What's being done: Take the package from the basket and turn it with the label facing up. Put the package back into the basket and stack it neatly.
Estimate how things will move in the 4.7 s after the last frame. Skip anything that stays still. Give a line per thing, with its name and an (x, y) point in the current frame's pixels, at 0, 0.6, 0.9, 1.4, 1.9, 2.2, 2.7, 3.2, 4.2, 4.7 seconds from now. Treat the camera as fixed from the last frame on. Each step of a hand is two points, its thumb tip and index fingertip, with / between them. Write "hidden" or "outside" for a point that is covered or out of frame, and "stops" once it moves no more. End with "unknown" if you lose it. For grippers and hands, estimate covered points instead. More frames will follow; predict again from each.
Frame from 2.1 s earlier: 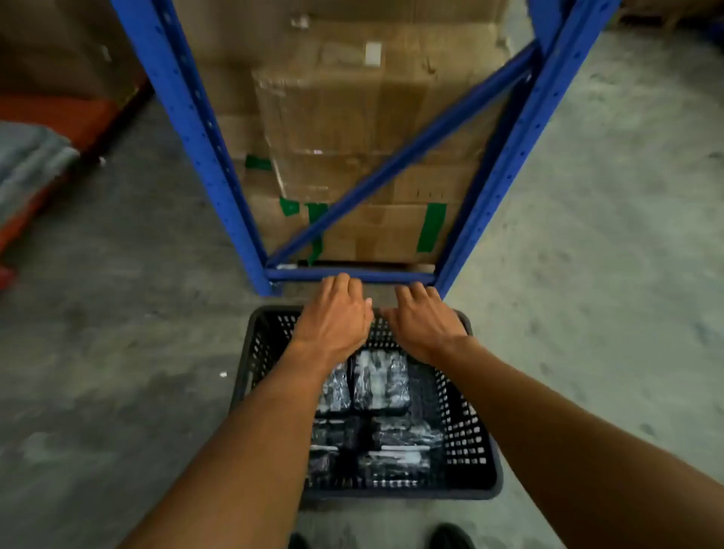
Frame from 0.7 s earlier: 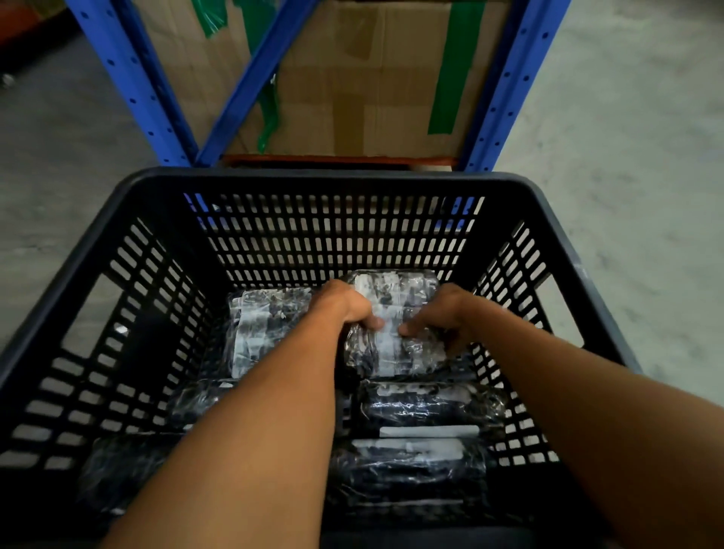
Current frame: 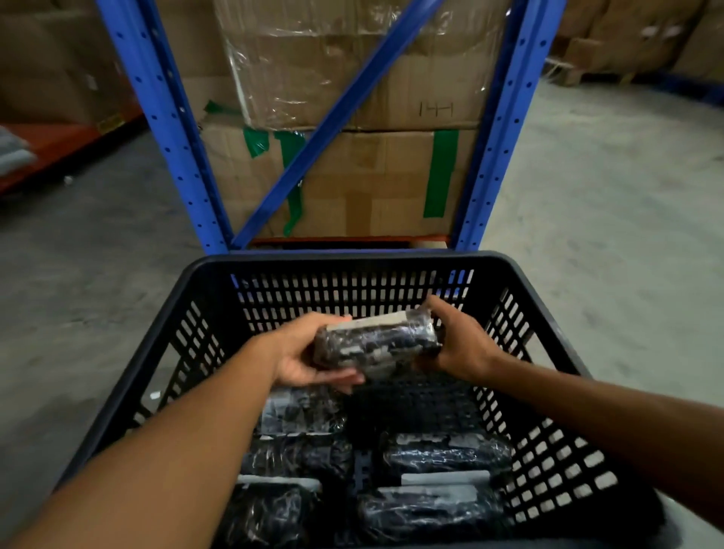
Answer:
black wrapped package with white label: (377, 343) (394, 359) (418, 370) (416, 385) (417, 391) (426, 431) stops
black wrapped package with white label: (443, 455) (443, 455) (443, 455) (443, 455) (443, 455) (446, 454) (430, 386) (358, 310) (422, 369) (418, 372)
left hand: (357, 323)/(361, 353) (373, 383)/(343, 320) (399, 383)/(376, 342) (395, 396)/(369, 370) (387, 401)/(366, 391) (413, 424)/(380, 424) (401, 309)/(386, 355) (314, 246)/(327, 300) (399, 379)/(388, 368) (393, 380)/(383, 370)
right hand: (410, 370)/(410, 324) (422, 382)/(420, 365) (422, 377)/(431, 367) (419, 395)/(438, 382) (426, 397)/(445, 390) (450, 425)/(466, 444) (447, 354)/(453, 380) (412, 307)/(406, 305) (433, 373)/(439, 364) (429, 377)/(438, 367)

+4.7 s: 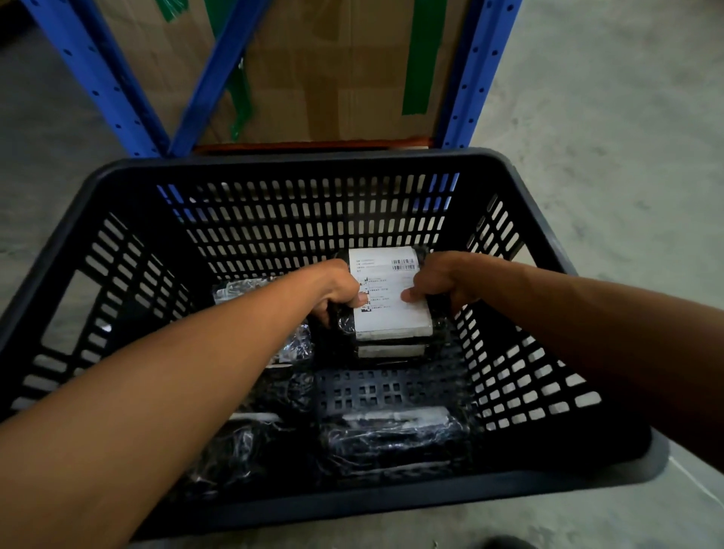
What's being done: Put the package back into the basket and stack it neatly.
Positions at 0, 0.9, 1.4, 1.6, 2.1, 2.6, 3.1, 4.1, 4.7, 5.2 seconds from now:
black wrapped package with white label: (387, 294) (399, 348) stops
black wrapped package with white label: (395, 439) (395, 439) (402, 424) (414, 384) (359, 235) (341, 178) (357, 206) (391, 271) stops
left hand: (365, 303)/(355, 293) (373, 381)/(370, 388) (378, 426)/(366, 438) (365, 367)/(342, 383) (321, 245)/(315, 233) (320, 119)/(336, 169) (341, 206)/(348, 205) (379, 271)/(348, 257) (337, 239)/(302, 224) (239, 309)/(214, 299)
right hand: (404, 299)/(416, 288) (431, 361)/(452, 367) (427, 419)/(434, 436) (440, 376)/(444, 391) (385, 246)/(398, 237) (394, 197)/(416, 131) (372, 231)/(379, 225) (396, 285)/(418, 277) (368, 228)/(405, 189) (257, 313)/(263, 322)

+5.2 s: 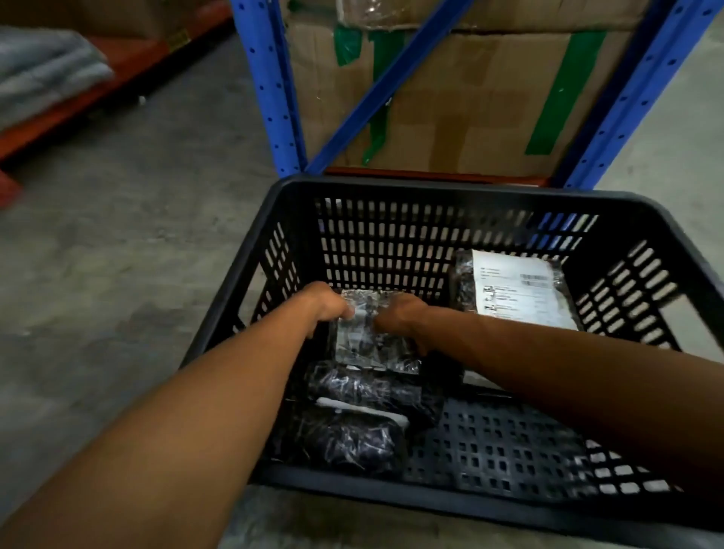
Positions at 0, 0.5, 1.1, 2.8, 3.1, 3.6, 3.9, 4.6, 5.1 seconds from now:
black wrapped package with white label: (376, 332) (370, 318) (378, 253) (368, 326) (369, 331) (368, 329) (363, 370) stops
black wrapped package with white label: (373, 391) (373, 391) (373, 391) (373, 391) (373, 391) (373, 391) (372, 391) (433, 235) (412, 254)
left hand: (356, 315)/(330, 303) (352, 323)/(335, 304) (350, 179)/(344, 217) (355, 331)/(337, 310) (357, 343)/(332, 313) (358, 334)/(333, 317) (374, 362)/(329, 353) (385, 161)/(368, 180) (387, 233)/(387, 239)
right hand: (374, 321)/(379, 331) (369, 330)/(390, 328) (407, 272)/(443, 211) (373, 330)/(394, 332) (374, 332)/(395, 334) (377, 354)/(393, 350) (374, 360)/(393, 395) (510, 107)/(457, 181) (435, 222)/(427, 239)

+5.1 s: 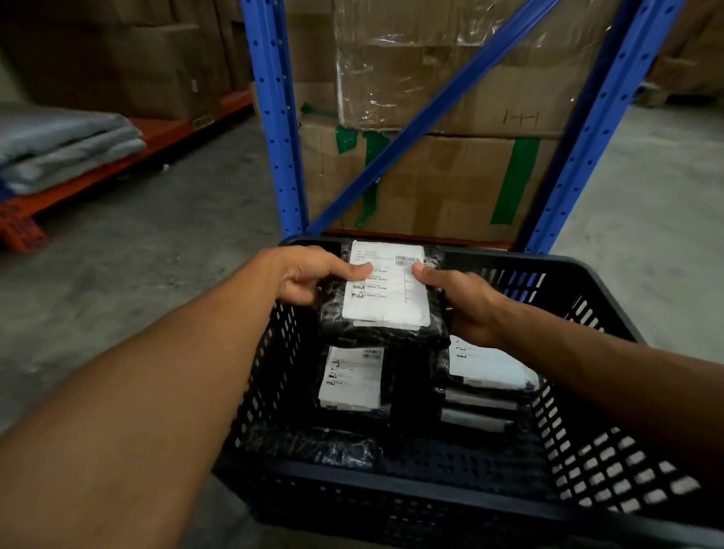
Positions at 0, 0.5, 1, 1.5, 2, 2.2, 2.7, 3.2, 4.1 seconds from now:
black wrapped package with white label: (385, 292) (349, 341) (343, 339) (344, 382) stops
black wrapped package with white label: (317, 447) (317, 447) (317, 447) (317, 447) (346, 388) (378, 280) (382, 293) (355, 328) (358, 333)
left hand: (371, 281)/(372, 286) (339, 351)/(334, 332) (341, 354)/(329, 336) (318, 404)/(288, 397) (351, 285)/(322, 327) (326, 190)/(332, 248) (348, 295)/(343, 262) (324, 327)/(329, 317) (306, 238)/(299, 244)
right hand: (409, 274)/(405, 287) (362, 343)/(377, 343) (365, 347)/(375, 351) (384, 438)/(361, 414) (400, 410)/(386, 400) (432, 271)/(410, 288) (400, 301)/(400, 298) (370, 334)/(387, 335) (402, 251)/(408, 251)

